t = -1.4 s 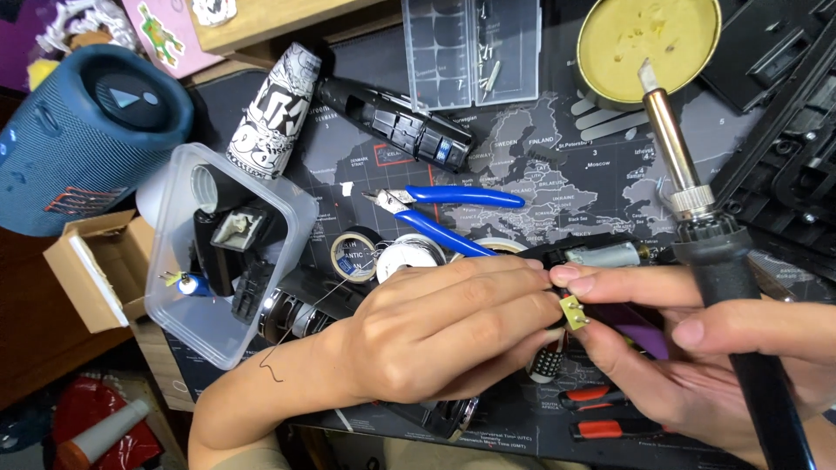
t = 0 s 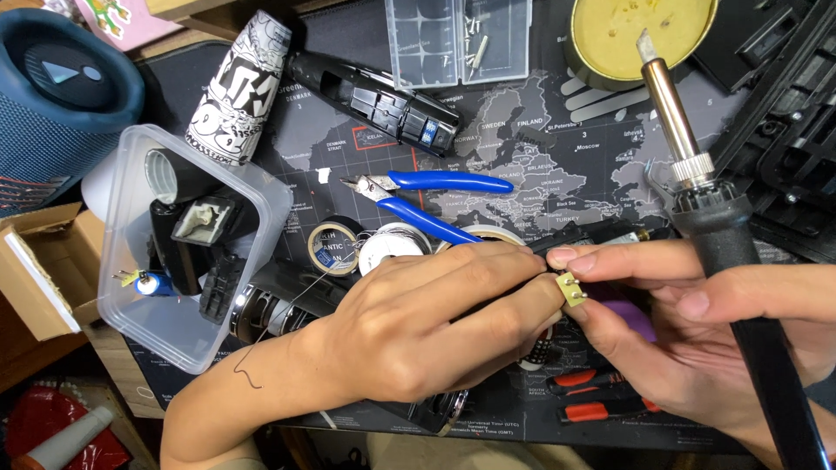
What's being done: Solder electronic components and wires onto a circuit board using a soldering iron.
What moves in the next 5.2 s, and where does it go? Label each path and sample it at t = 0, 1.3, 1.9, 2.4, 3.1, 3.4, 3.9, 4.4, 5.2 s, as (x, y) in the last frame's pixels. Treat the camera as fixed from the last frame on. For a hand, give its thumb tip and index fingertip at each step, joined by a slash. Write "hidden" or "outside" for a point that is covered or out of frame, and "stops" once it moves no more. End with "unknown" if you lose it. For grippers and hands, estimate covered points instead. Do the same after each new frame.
black soldering iron: (721, 242) (657, 312) (651, 307) (625, 285) (624, 292) (616, 296) (603, 285) (605, 242) (650, 213)
trimmer body with circuit board and yellow connector: (559, 270) (584, 325) (577, 321) (576, 325) (560, 331) (553, 329) (557, 309) (569, 288) (588, 267)
left hand: (545, 315)/(554, 289) (550, 374)/(577, 334) (533, 367)/(562, 327) (558, 355)/(548, 346) (538, 377)/(542, 354) (538, 379)/(539, 365) (552, 348)/(533, 346) (563, 328)/(547, 322) (582, 316)/(579, 281)
right hand: (590, 301)/(581, 263) (621, 381)/(652, 373) (615, 351)/(652, 350) (609, 339)/(606, 323) (567, 354)/(611, 333) (561, 332)/(603, 336) (577, 309)/(578, 316) (598, 280)/(577, 273) (575, 281)/(610, 267)

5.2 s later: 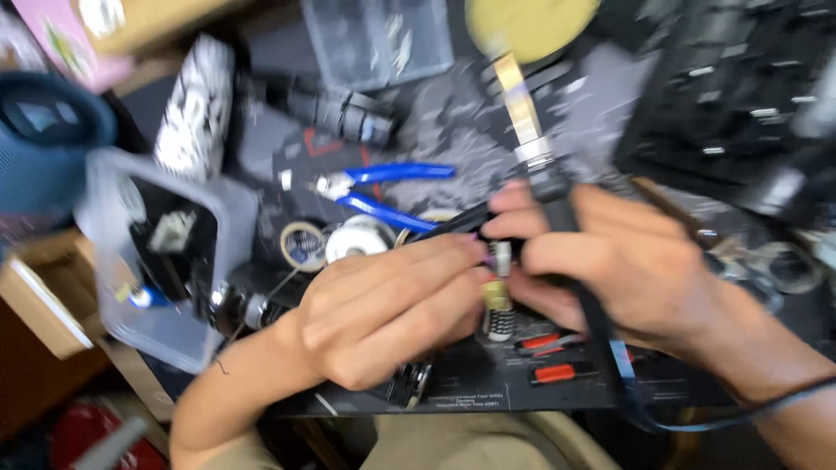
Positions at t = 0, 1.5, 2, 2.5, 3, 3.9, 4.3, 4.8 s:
black soldering iron: (555, 202) (545, 181) (532, 187) (533, 193) (544, 189) (545, 187) (559, 181) (569, 180)
trimmer body with circuit board and yellow connector: (498, 258) (488, 248) (490, 253) (494, 253) (493, 253) (484, 247) stops
left hand: (481, 304)/(482, 273) (471, 292)/(471, 267) (473, 287)/(473, 269) (478, 290)/(478, 272) (481, 297)/(472, 275) (459, 293)/(469, 268) (440, 284)/(463, 268) (453, 281)/(462, 270)
right hand: (500, 271)/(523, 256) (488, 268)/(518, 241) (495, 261)/(507, 241) (499, 253)/(512, 243) (499, 274)/(515, 245) (489, 269)/(517, 238) (507, 261)/(533, 246) (510, 248)/(539, 252)

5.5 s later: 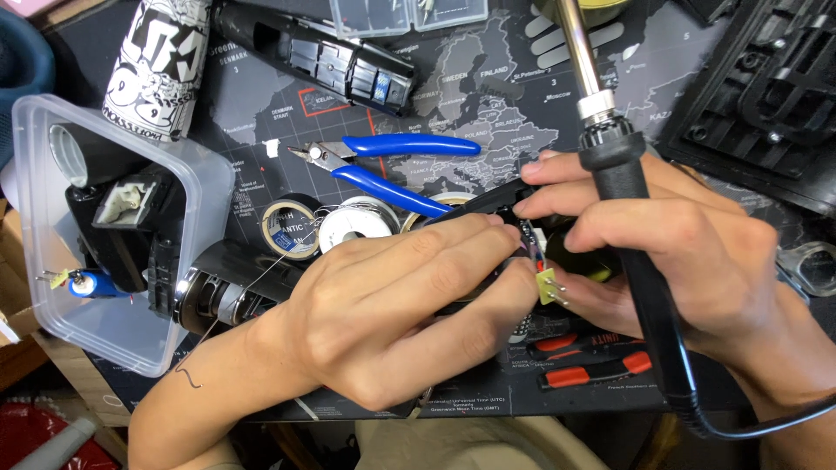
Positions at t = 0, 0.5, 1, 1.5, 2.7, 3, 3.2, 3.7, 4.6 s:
black soldering iron: (619, 176) (615, 181) (620, 181) (619, 183) (649, 179) (681, 186) (698, 189) (692, 202) (675, 215)
trimmer body with circuit board and yellow connector: (529, 242) (537, 248) (541, 249) (540, 251) (534, 242) (556, 247) (571, 250) (578, 263) (561, 268)
left hand: (498, 296)/(515, 275) (513, 300)/(525, 276) (520, 303)/(526, 278) (530, 305)/(528, 278) (496, 290)/(511, 277) (476, 264)/(505, 277) (498, 266)/(504, 302) (510, 296)/(541, 295) (514, 289)/(519, 312)
right hand: (545, 271)/(579, 237) (551, 275)/(576, 239) (535, 278)/(581, 244) (535, 275)/(580, 246) (570, 298)/(604, 254) (585, 299)/(642, 268) (612, 319)/(661, 266) (585, 290)/(659, 273) (586, 305)/(644, 281)

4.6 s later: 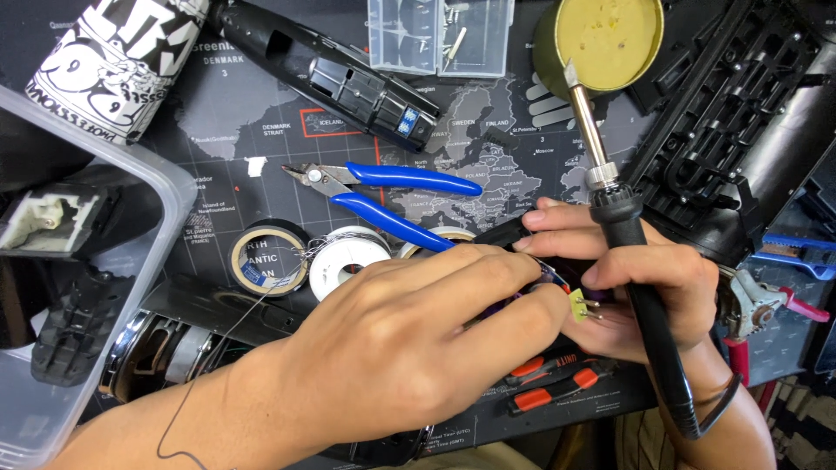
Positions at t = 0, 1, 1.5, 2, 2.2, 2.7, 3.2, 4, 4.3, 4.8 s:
black soldering iron: (623, 231) (601, 227) (599, 227) (598, 223) (598, 224) (577, 228) (594, 223) (582, 221) (575, 220) (571, 218)
trimmer body with circuit board and yellow connector: (550, 273) (552, 266) (552, 265) (551, 266) (552, 266) (545, 268) (542, 272) (536, 269) (539, 276) (543, 291)
left hand: (536, 287)/(535, 309) (556, 318)/(550, 284) (551, 313)/(555, 285) (546, 321)/(550, 293) (546, 324)/(553, 292) (559, 320)/(549, 287) (550, 311)/(534, 300) (551, 316)/(533, 293) (532, 309)/(529, 290) (523, 322)/(525, 310)
right hand: (555, 308)/(602, 285) (539, 300)/(578, 275) (536, 298)/(578, 273) (541, 294)/(576, 272) (539, 297)/(576, 272) (529, 286)/(554, 270) (543, 299)/(574, 273) (528, 291)/(554, 268) (537, 284)/(556, 263) (544, 284)/(568, 271)

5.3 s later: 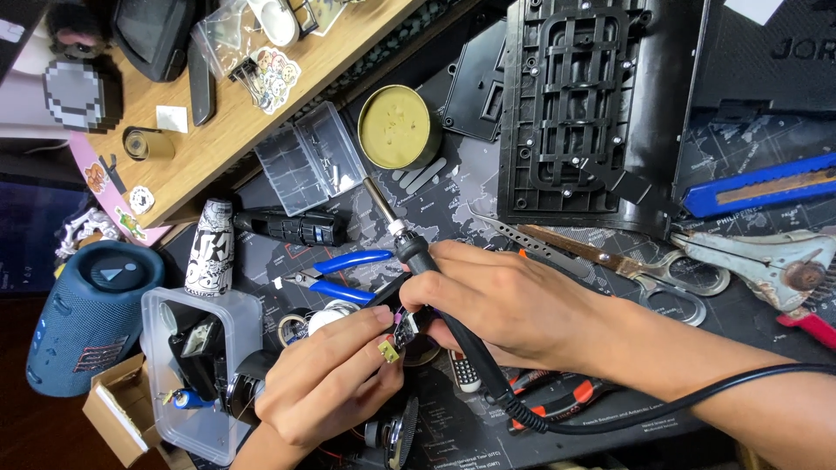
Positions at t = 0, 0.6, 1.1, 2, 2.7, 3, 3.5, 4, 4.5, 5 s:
black soldering iron: (421, 264) (420, 266) (439, 253) (438, 241) (434, 243) (432, 242) (465, 230) (464, 234) (460, 239) (433, 248)
trimmer body with circuit board and yellow connector: (404, 326) (400, 324) (397, 311) (393, 300) (401, 299) (400, 299) (406, 294) (401, 296) (404, 301) (391, 301)
left hand: (395, 348)/(389, 341) (395, 348)/(387, 337) (383, 349)/(377, 329) (368, 335)/(370, 316) (390, 336)/(394, 318) (382, 330)/(391, 316) (384, 319)/(378, 314) (322, 323)/(368, 314) (338, 327)/(369, 320) (358, 337)/(379, 325)
right hand: (433, 312)/(416, 302) (429, 312)/(415, 310) (417, 330)/(417, 296) (417, 316)/(423, 285) (418, 316)/(415, 286) (416, 318)/(416, 284) (442, 311)/(458, 301) (451, 328)/(462, 289) (446, 326)/(461, 296) (423, 320)/(427, 290)

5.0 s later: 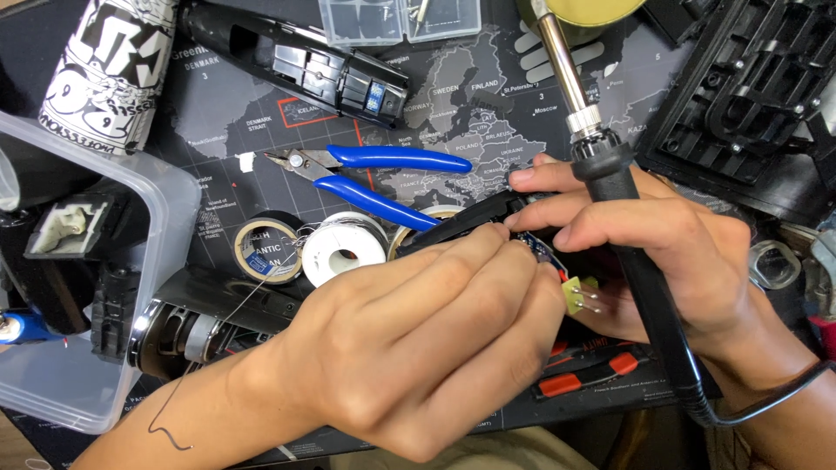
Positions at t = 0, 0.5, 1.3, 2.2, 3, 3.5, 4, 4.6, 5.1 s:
black soldering iron: (610, 183) (614, 183) (607, 191) (601, 198) (604, 206) (615, 217) (622, 188) (659, 181) (655, 183)
trimmer body with circuit board and yellow connector: (539, 249) (540, 251) (539, 250) (531, 249) (551, 258) (564, 276) (561, 260) (592, 256) (584, 257)
left hand: (548, 308)/(542, 286) (549, 307)/(545, 288) (546, 291)/(538, 285) (541, 294)/(536, 278) (526, 308)/(544, 286) (558, 342)/(567, 310) (577, 324)/(572, 287) (609, 327)/(608, 290) (606, 316)/(602, 291)
right hand: (550, 282)/(571, 241) (550, 288)/(573, 239) (561, 286)/(564, 247) (538, 303)/(556, 248) (554, 279)/(551, 252) (558, 298)/(570, 267) (551, 279)/(567, 245) (565, 276)/(592, 228) (568, 276)/(584, 235)

